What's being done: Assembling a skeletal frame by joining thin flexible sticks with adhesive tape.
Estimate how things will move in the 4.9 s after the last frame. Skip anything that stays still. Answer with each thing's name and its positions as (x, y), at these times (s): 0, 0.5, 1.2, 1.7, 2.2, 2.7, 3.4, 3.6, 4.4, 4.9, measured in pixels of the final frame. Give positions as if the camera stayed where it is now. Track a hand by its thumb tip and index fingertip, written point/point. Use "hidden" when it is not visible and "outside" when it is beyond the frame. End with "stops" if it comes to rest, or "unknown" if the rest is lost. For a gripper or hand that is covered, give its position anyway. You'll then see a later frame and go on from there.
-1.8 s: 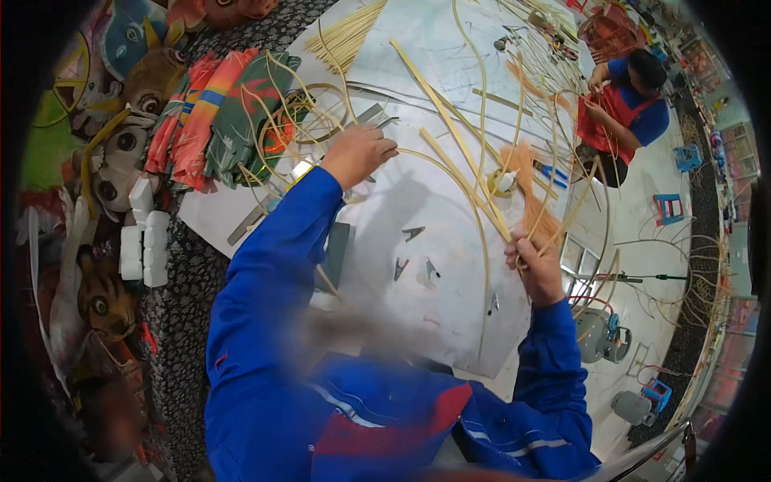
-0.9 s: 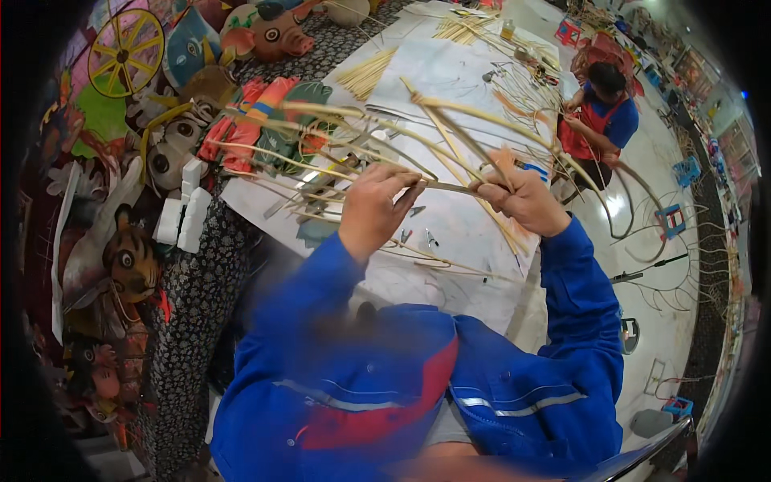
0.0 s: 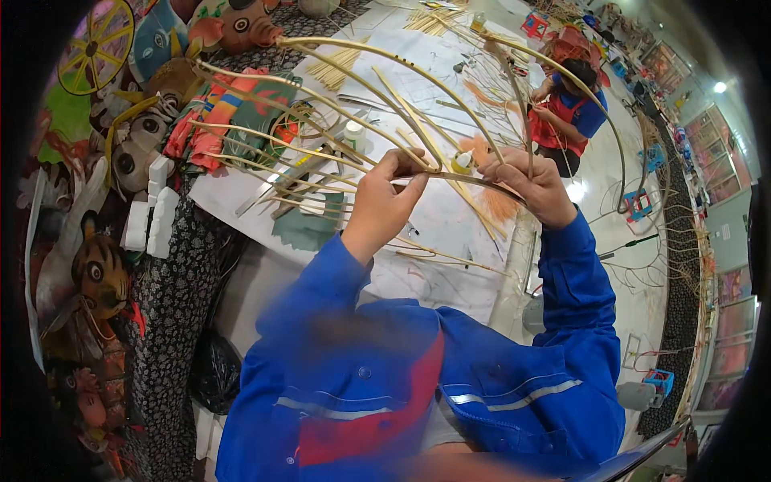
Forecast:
wing-shaped bamboo stick frame: (446, 176) (461, 184) (381, 137) (350, 124) (381, 105) (375, 114) (403, 131) (405, 132) (400, 142) (386, 152)
metal spring clip with dark tips: (469, 260) (469, 260) (469, 260) (473, 260) (477, 262) (430, 163) (412, 117) (410, 127) (399, 168) (415, 152)
left hand: (426, 176)/(421, 160) (439, 180)/(438, 177) (360, 137)/(358, 133) (327, 128)/(326, 127) (337, 112)/(338, 117) (379, 121)/(381, 122) (383, 139)/(387, 139) (384, 138)/(389, 140) stops
right hand: (500, 172)/(488, 174) (519, 159)/(509, 164) (487, 116)/(509, 98) (466, 264)/(476, 269) (472, 265)/(471, 269) (423, 173)/(420, 178) (401, 136)/(407, 138) (394, 148)/(399, 151) (382, 179)/(395, 192) (411, 168)/(411, 180)

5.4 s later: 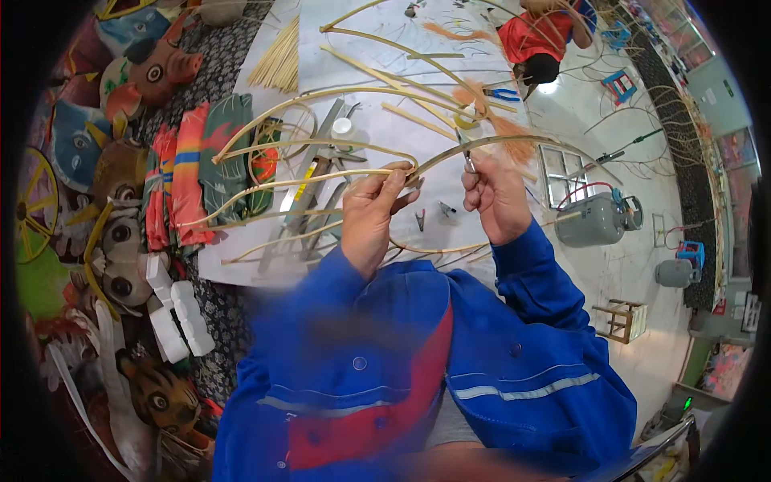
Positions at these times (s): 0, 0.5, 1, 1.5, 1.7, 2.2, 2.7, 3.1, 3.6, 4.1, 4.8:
wing-shaped bamboo stick frame: (412, 175) (410, 175) (410, 170) (413, 172) (416, 169) (418, 166) (423, 153) (428, 126) (425, 116) (334, 106) (304, 118)
metal spring clip with dark tips: (466, 154) (428, 201) (420, 190) (415, 192) (420, 191) (409, 190) (406, 183) hidden hidden hidden hidden
metal spring clip with black tips: (447, 210) (447, 210) (447, 210) (447, 210) (447, 210) (447, 210) (447, 210) (447, 210) (447, 210) (451, 203) (457, 194)
left hand: (401, 173)/(410, 166) (391, 179)/(403, 171) (397, 178)/(408, 168) (397, 178)/(407, 171) (398, 177)/(409, 168) (389, 173)/(400, 165) (386, 169)/(387, 160) (462, 138)/(454, 127) (432, 118)/(414, 106) (334, 112)/(324, 103) (307, 127)/(299, 116)
right hand: (481, 153)/(475, 168) (427, 224)/(446, 227) (416, 211)/(433, 225) (401, 216)/(431, 241) (414, 220)/(441, 237) (491, 135)/(489, 116) (488, 144)/(488, 138) (484, 135)/(487, 130) (464, 104)/(454, 96) (449, 203)/(460, 201) (454, 203)/(459, 204)

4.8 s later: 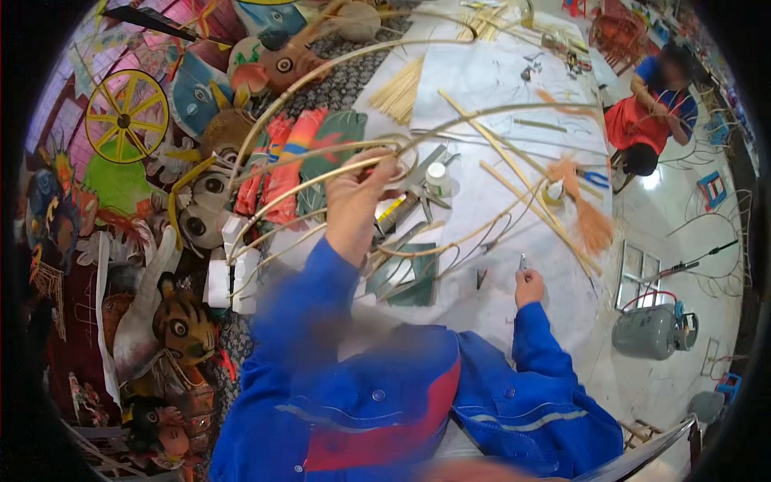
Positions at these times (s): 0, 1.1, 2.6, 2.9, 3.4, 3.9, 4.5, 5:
wing-shaped bamboo stick frame: (392, 153) (428, 161) (456, 175) (465, 158) (455, 166) (439, 158) (399, 140) (394, 143)
metal spring clip with black tips: (523, 264) (447, 174) (438, 199) (443, 183) (411, 195) (380, 201) (362, 185) (358, 189)
metal spring clip with red tips: (481, 278) (481, 278) (481, 278) (481, 278) (481, 278) (481, 278) (484, 280) (509, 199)
left hand: (390, 161)/(389, 150) (433, 167)/(434, 157) (425, 181)/(429, 169) (406, 215)/(400, 209) (501, 147)/(508, 130) (454, 137)/(464, 127) (420, 129)/(425, 120) (429, 127)/(432, 119)
right hand: (518, 272)/(522, 275) (454, 198)/(457, 193) (552, 179)/(543, 170) (555, 154)/(547, 145) (529, 160)/(520, 151) (595, 209)/(608, 205) (478, 283)/(485, 280) (513, 204)/(520, 175)

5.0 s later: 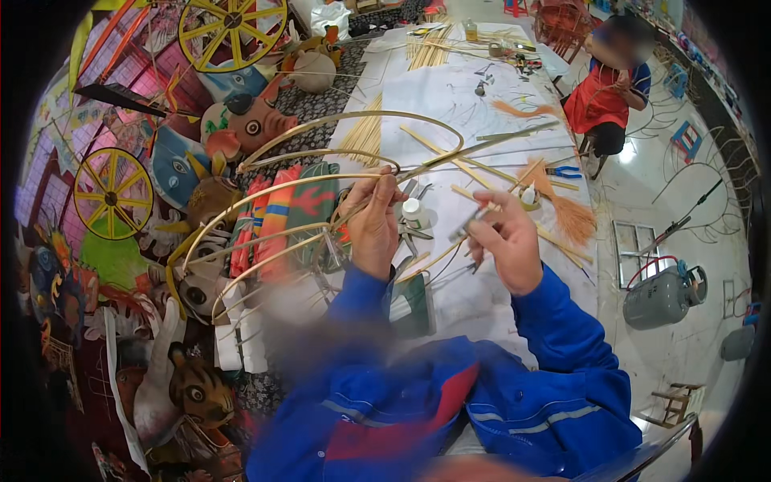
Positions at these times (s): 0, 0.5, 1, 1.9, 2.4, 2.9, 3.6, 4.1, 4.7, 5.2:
wing-shaped bamboo stick frame: (355, 199) (363, 205) (366, 207) (373, 188) (370, 161) (414, 279) (413, 445) (422, 445) (432, 441) (435, 459)
metal spring clip with black tips: (331, 247) (335, 252) (340, 253) hidden hidden hidden hidden hidden (389, 446) hidden
metal spring clip with red tips: (470, 224) (425, 209) (422, 202) (390, 203) (378, 175) (409, 316) hidden hidden hidden hidden
left hand: (382, 178)/(384, 169) (392, 188)/(395, 177) (404, 196)/(405, 185) (367, 199)/(365, 189) (349, 172)/(352, 156) (366, 295)/(369, 274) (433, 441)/(446, 428) (479, 445)/(487, 436) (490, 440)/(496, 434) (489, 441)/(492, 431)
right hand: (474, 228)/(476, 199) (429, 226)/(439, 232) (429, 218)/(437, 232) (487, 159)/(473, 151) (546, 129)/(517, 135) (561, 239)/(532, 246) (546, 421)/(541, 419) (532, 438)/(530, 428) outside/(497, 477) (460, 462)/(443, 459)

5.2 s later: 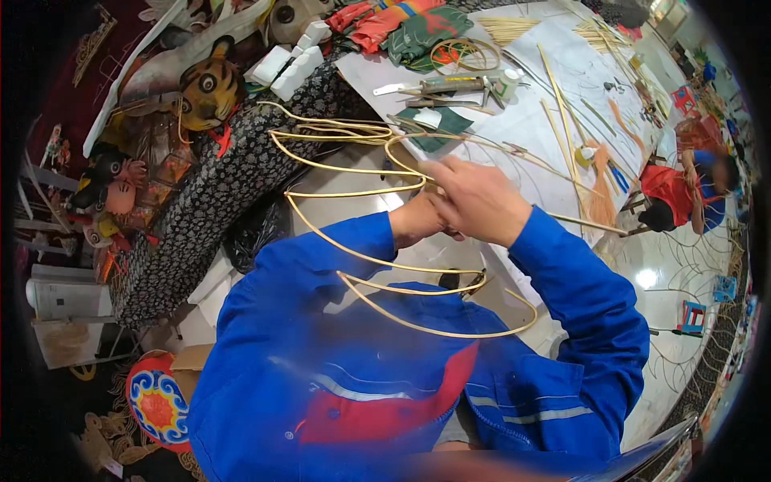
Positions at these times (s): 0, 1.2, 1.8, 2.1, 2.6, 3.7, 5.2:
wing-shaped bamboo stick frame: (419, 181) (439, 167) (532, 74) (537, 67) (533, 73) (542, 76) (547, 77)
metal spring clip with dark tips: hidden hidden (496, 75) (503, 68) (497, 70) (557, 94) (528, 103)
metal spring clip with black tips: hidden (443, 187) (554, 103) (563, 96) (546, 94) (593, 102) (590, 103)
metal spring clip with red tips: hidden hidden (639, 191) (641, 169) hidden hidden hidden
left hand: (472, 212)/(479, 209) (480, 277)/(476, 268) (493, 49)/(495, 50) (503, 51)/(508, 57) (499, 52)/(500, 57) (534, 66)/(518, 78) (535, 65)/(524, 78)
right hand: (443, 195)/(435, 175) (452, 180)/(458, 169) (573, 82)/(572, 101) (575, 77)/(568, 89) (679, 139)/(676, 141) (554, 102)/(550, 120) (530, 101)/(510, 122)

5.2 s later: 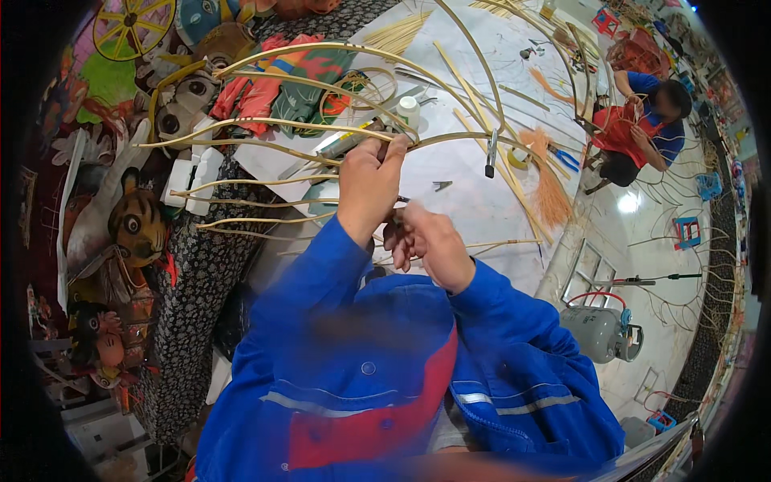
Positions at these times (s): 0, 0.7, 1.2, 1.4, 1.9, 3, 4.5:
wing-shaped bamboo stick frame: (424, 142) (427, 143) (429, 147) (433, 146) (439, 148) (421, 153) (398, 131)
metal spring clip with dark tips: (404, 205) (403, 191) (418, 177) (420, 170) (419, 165) (379, 180) hidden
metal spring clip with black tips: (492, 154) (491, 159) (495, 162) (495, 163) (498, 168) (457, 178) (424, 136)
left hand: (402, 138)/(397, 155) (399, 141)/(396, 150) (403, 144)/(399, 151) (404, 144)/(400, 150) (407, 144)/(404, 152) (370, 148)/(377, 146) (301, 74)/(299, 73)
right hand: (404, 207)/(389, 241) (399, 214)/(392, 216) (417, 191)/(413, 199) (415, 190)/(422, 198) (414, 182)/(420, 191) (485, 164)/(484, 154) (514, 139)/(515, 139)

